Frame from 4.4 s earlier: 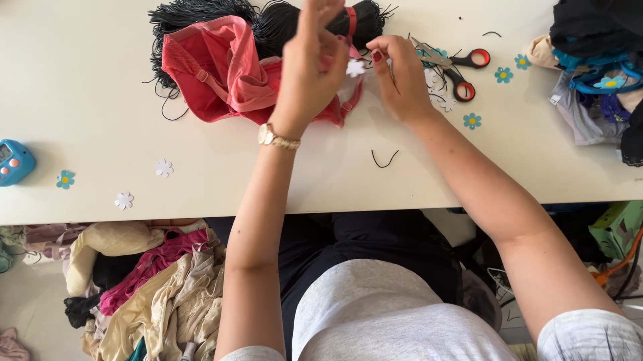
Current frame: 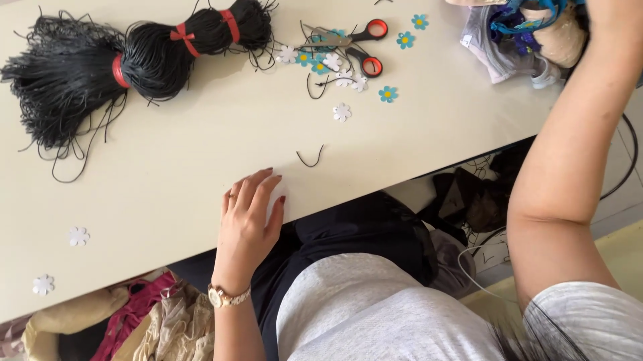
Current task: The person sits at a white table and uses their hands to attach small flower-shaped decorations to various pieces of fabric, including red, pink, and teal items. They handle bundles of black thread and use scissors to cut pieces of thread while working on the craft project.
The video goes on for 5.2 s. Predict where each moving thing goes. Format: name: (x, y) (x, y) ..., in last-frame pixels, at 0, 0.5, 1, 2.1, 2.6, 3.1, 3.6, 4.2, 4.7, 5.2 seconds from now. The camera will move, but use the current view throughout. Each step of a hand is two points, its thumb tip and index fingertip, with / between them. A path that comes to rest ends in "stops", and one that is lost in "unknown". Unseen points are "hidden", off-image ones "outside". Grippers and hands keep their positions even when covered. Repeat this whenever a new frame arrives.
blue flower cutout: (303, 57) (303, 57) hidden (297, 59) (296, 57) (300, 60) (298, 58) (295, 52) (282, 42) (282, 42)
left hand: (277, 198)/(277, 179) (287, 190)/(283, 169) (310, 60)/(302, 33) (297, 67)/(290, 58) (286, 57)/(287, 59) (292, 58)/(292, 60) (290, 60)/(293, 61) (293, 55)/(292, 61) (280, 53)/(278, 47) (279, 50)/(278, 50)

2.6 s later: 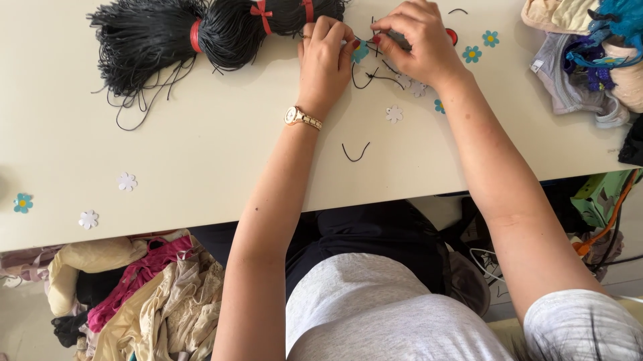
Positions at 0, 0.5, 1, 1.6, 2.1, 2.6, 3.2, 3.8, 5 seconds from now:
blue flower cutout: (359, 45) (363, 48) (362, 45) (361, 38) (350, 27) (351, 26) (348, 28) (336, 24) (335, 23)
left hand: (349, 43)/(349, 46) (355, 45)/(355, 48) (354, 46)/(357, 48) (359, 41)/(356, 47) (345, 38)/(346, 31) (346, 34)/(345, 34) (343, 33)/(341, 39) (330, 29)/(331, 30) (330, 30)/(331, 29)
right hand: (374, 36)/(372, 30) (367, 46)/(376, 48) (367, 42)/(371, 43) (373, 35)/(376, 40) (371, 57)/(372, 44) (387, 26)/(383, 28) (386, 30)/(383, 34) (380, 32)/(382, 32) (376, 38)/(377, 40)

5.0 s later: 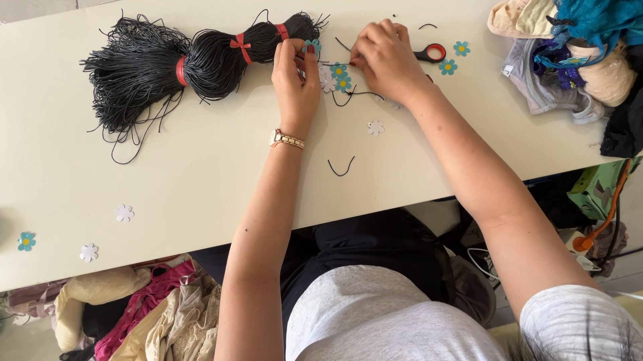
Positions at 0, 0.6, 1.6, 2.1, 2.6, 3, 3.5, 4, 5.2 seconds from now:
blue flower cutout: (311, 47) (320, 51) (346, 65) (347, 67) (345, 63) (332, 56) (330, 56) (331, 57) (336, 57)
short black thread piece: (341, 64) (350, 40) (347, 56) (346, 56) (345, 56) (345, 48) (351, 50) (344, 56) (340, 54)
left hand: (307, 54)/(308, 52) (316, 54)/(316, 56) (341, 71)/(340, 69) (341, 71)/(340, 71) (339, 68)/(340, 67) (329, 59)/(328, 60) (326, 60)/(323, 66) (328, 62)/(324, 68) (332, 61)/(336, 62)
right hand: (354, 56)/(355, 58) (373, 31)/(357, 30) (348, 49)/(351, 52) (352, 56)/(337, 55) (348, 55)/(341, 54) (354, 45)/(353, 49) (358, 46)/(362, 53) (349, 54)/(355, 59) (343, 49)/(340, 51)

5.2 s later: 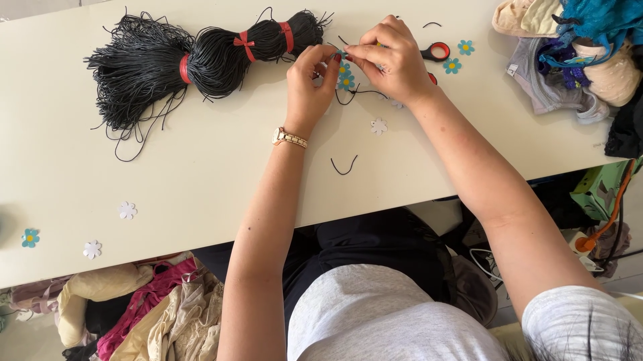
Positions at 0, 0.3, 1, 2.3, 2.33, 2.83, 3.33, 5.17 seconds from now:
left hand: (336, 60)/(340, 61) (342, 62)/(346, 59) (332, 57)/(335, 62) (335, 63)/(337, 66) (335, 64)/(337, 67) (339, 61)/(341, 66) (344, 66)/(344, 72) (132, 297)/(112, 301)
right hand: (347, 48)/(344, 50) (347, 50)/(349, 52) (347, 52)/(339, 54) (343, 64)/(354, 60) (343, 64)/(356, 60) (347, 55)/(343, 47) (347, 59)/(343, 52) unknown

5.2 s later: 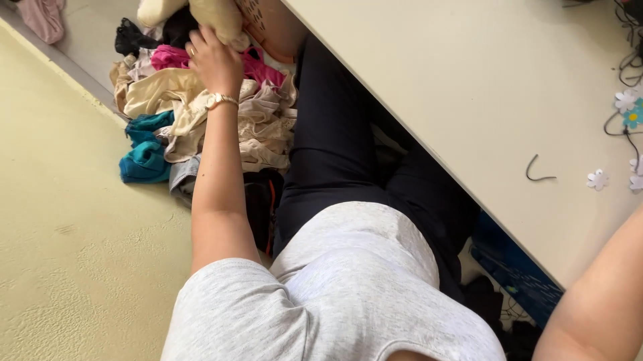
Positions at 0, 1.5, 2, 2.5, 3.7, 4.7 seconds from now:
hot pink bra: (179, 57) (190, 48) hidden hidden (458, 47) outside
left hand: (222, 44)/(208, 27) outside unknown

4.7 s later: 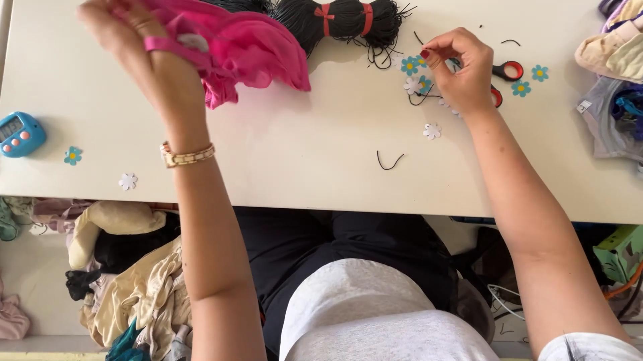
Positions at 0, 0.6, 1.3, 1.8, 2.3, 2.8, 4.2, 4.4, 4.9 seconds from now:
hot pink bra: (236, 50) (280, 78) (310, 99) (304, 101) stops
left hand: (130, 11)/(148, 23) (322, 32)/outside (404, 60)/(403, 32) (393, 64)/(394, 45) (397, 62)/(397, 48) (399, 67)/(400, 47) (394, 65)/(395, 43) (392, 64)/(393, 45) (399, 65)/(397, 51)
right hand: (422, 47)/(424, 51) (419, 48)/(422, 51) (411, 58)/(413, 47) (406, 63)/(410, 54) (417, 55)/(413, 51) (413, 61)/(409, 51) (405, 67)/(407, 59) (402, 67)/(405, 59) (403, 70)/(402, 64)

